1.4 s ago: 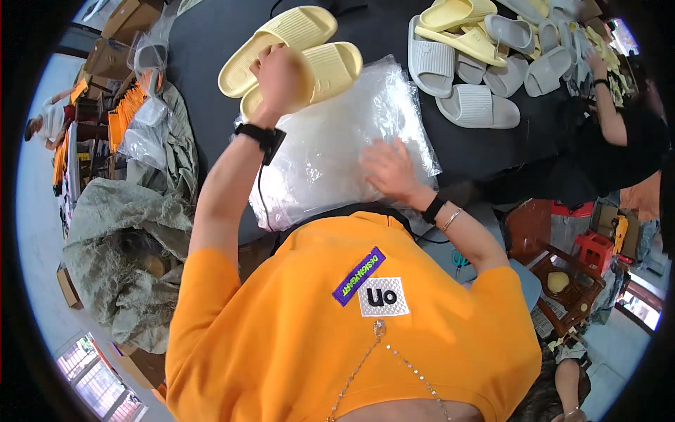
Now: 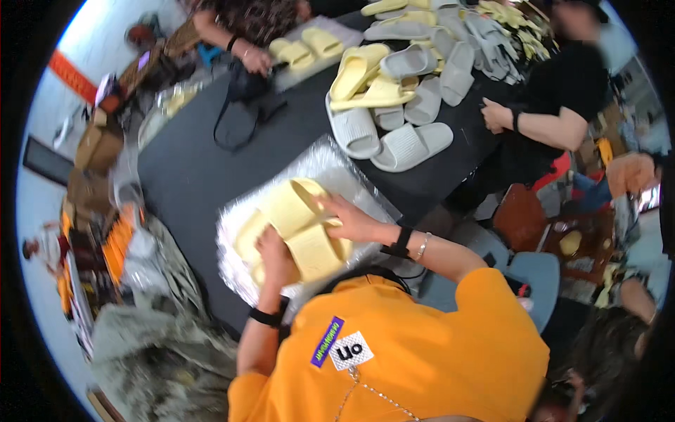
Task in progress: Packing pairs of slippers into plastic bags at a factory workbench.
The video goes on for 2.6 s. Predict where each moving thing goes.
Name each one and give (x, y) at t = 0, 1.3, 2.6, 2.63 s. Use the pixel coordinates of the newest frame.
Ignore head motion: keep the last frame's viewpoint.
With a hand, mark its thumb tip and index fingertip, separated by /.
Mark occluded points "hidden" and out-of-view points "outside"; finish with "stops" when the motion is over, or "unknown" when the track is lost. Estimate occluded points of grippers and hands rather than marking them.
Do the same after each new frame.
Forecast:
pair of yellow slippers: (295, 232) (431, 100) stops
left hand: (293, 247)/(283, 223) (260, 279)/(234, 284) (263, 219)/(249, 205) (263, 222)/(250, 207)
right hand: (328, 228)/(318, 198) (360, 205)/(364, 179) (341, 234)/(352, 202) (342, 235)/(353, 203)

